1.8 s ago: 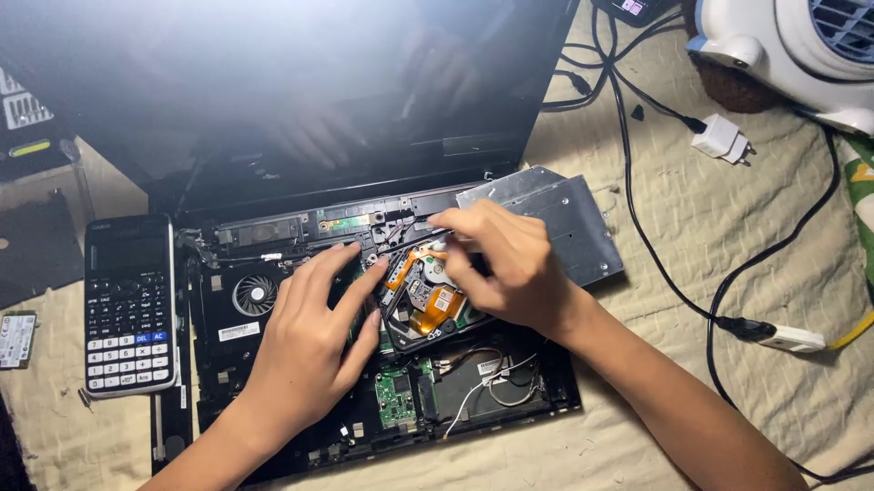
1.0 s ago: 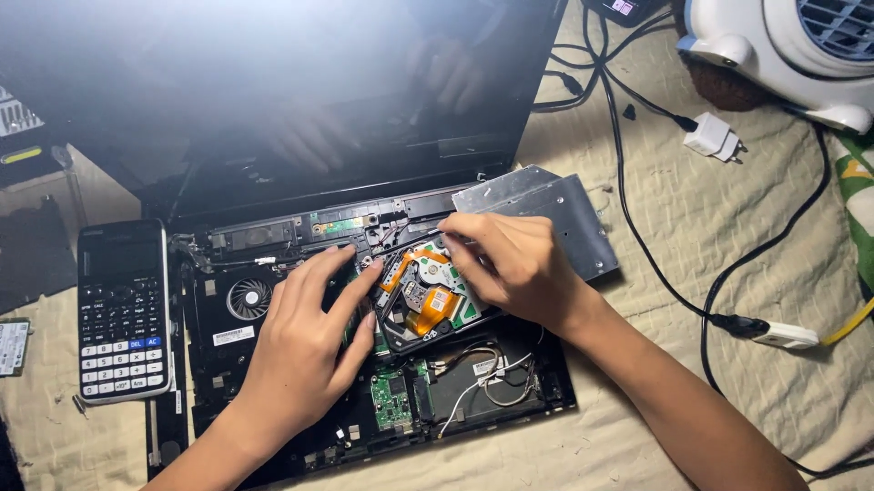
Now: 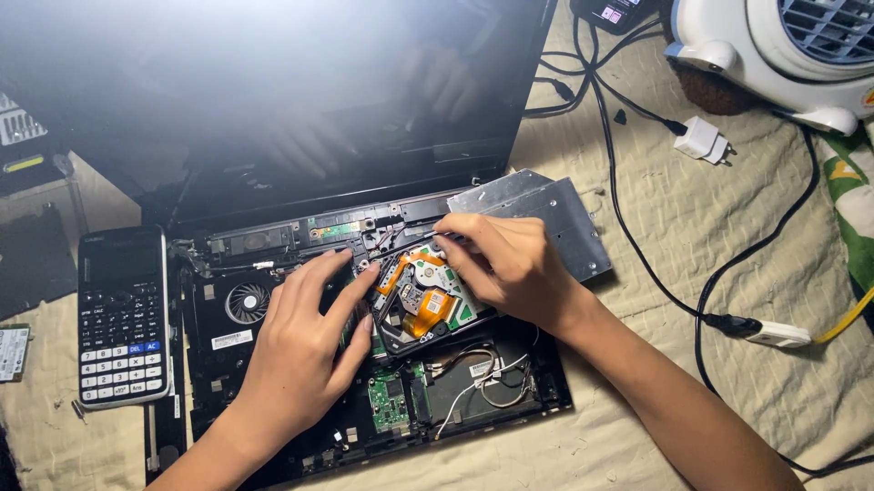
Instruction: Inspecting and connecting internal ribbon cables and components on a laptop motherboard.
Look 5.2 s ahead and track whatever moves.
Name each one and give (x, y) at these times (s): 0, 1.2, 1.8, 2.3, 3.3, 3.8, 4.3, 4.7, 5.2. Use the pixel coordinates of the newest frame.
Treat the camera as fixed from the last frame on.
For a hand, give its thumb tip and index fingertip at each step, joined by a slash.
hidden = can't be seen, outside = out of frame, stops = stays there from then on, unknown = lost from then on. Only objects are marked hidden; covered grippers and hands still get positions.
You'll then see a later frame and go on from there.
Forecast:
right hand: (442, 239)/(442, 229) (451, 236)/(439, 213) (453, 239)/(435, 215) (458, 240)/(439, 213) (448, 237)/(442, 224) (447, 241)/(439, 226) (441, 242)/(438, 225) (441, 246)/(438, 230) (460, 245)/(438, 224)

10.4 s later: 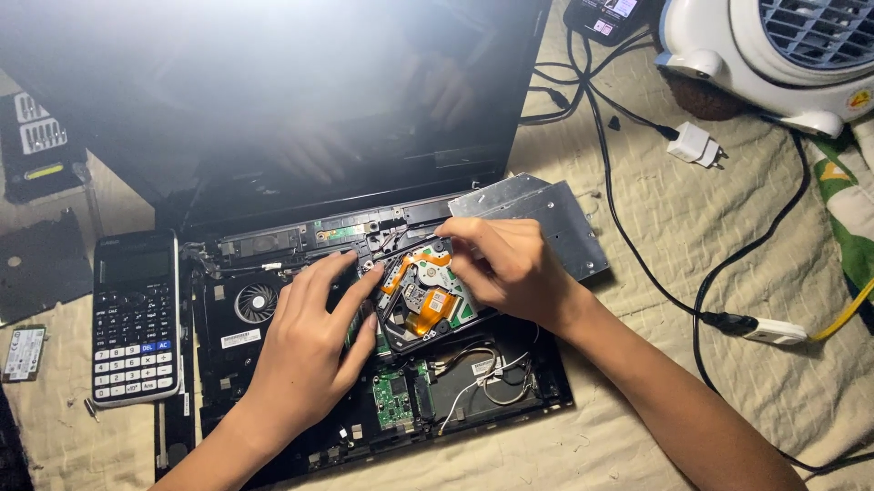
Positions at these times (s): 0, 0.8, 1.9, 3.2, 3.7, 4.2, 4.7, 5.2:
right hand: (456, 244)/(444, 233) (452, 246)/(443, 236) (458, 242)/(447, 237) (458, 243)/(447, 237) (460, 240)/(446, 234) (454, 249)/(433, 226) (444, 259)/(438, 242) (438, 266)/(426, 248)

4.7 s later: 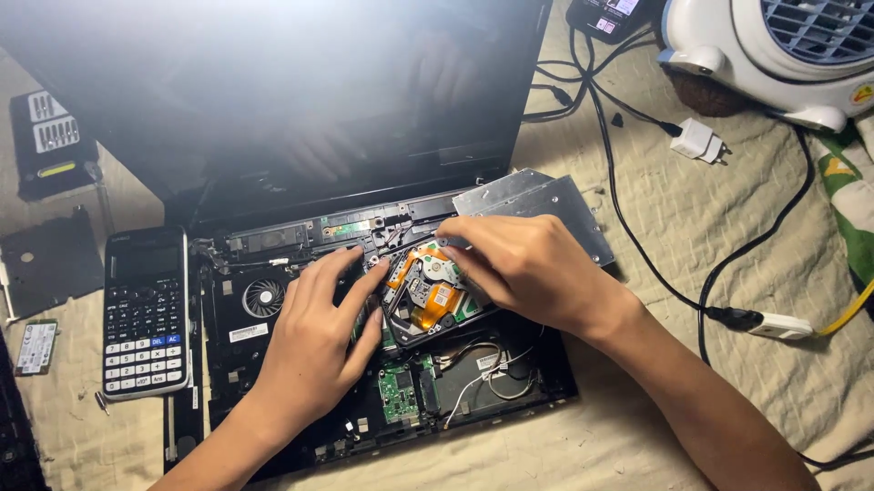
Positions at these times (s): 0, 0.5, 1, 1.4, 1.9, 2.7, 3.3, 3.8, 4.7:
thin orange ribbon cable: (436, 252) (432, 251) (433, 251) (433, 250) (433, 251) (434, 254) (418, 252) (418, 253) (431, 254)
right hand: (449, 252)/(444, 236) (444, 260)/(432, 241) (441, 264)/(432, 242) (441, 261)/(432, 241) (441, 264)/(432, 242) (435, 259)/(436, 247) (449, 269)/(427, 248) (455, 264)/(424, 247) (437, 260)/(438, 251)

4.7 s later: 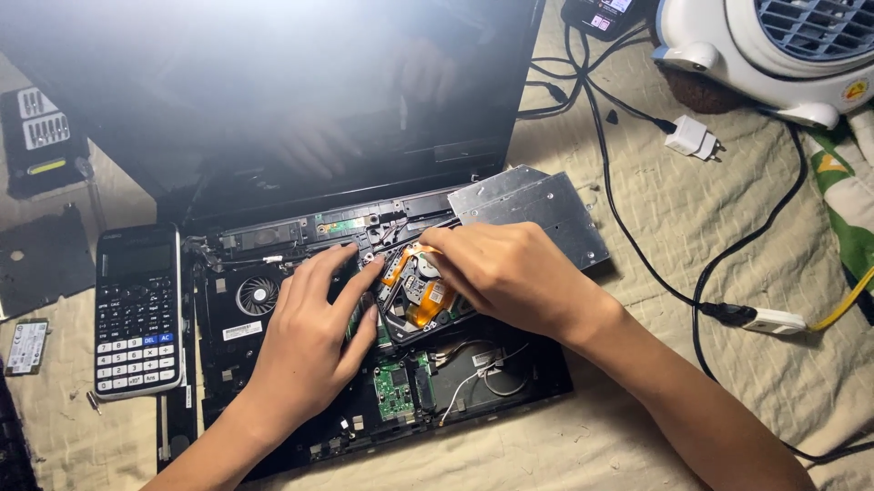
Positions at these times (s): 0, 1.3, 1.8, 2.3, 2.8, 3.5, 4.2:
right hand: (432, 255)/(433, 247) (434, 253)/(419, 231) (431, 259)/(429, 246) (433, 259)/(432, 248) (442, 271)/(428, 248) (441, 263)/(416, 248) (432, 264)/(421, 257)

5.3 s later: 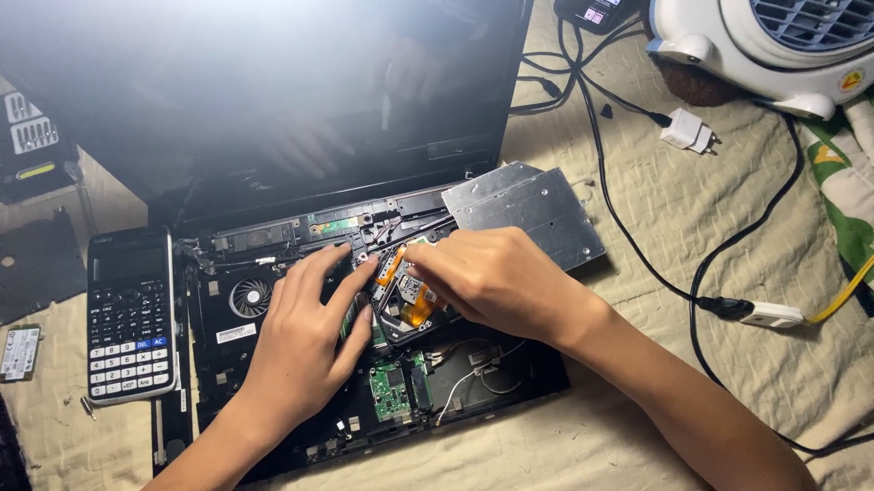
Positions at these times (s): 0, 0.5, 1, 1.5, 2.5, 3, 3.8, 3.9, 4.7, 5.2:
thin orange ribbon cable: (408, 245) (407, 242) (411, 241) (418, 244) (434, 250) (420, 243) (406, 249) (410, 246) stops
right hand: (417, 270)/(413, 258) (425, 264)/(413, 258) (426, 265)/(410, 255) (429, 263)/(400, 252) (455, 269)/(450, 250) (431, 264)/(459, 267) (445, 280)/(415, 252) (438, 274)/(426, 254) (439, 275)/(441, 261) (441, 277)/(422, 253)

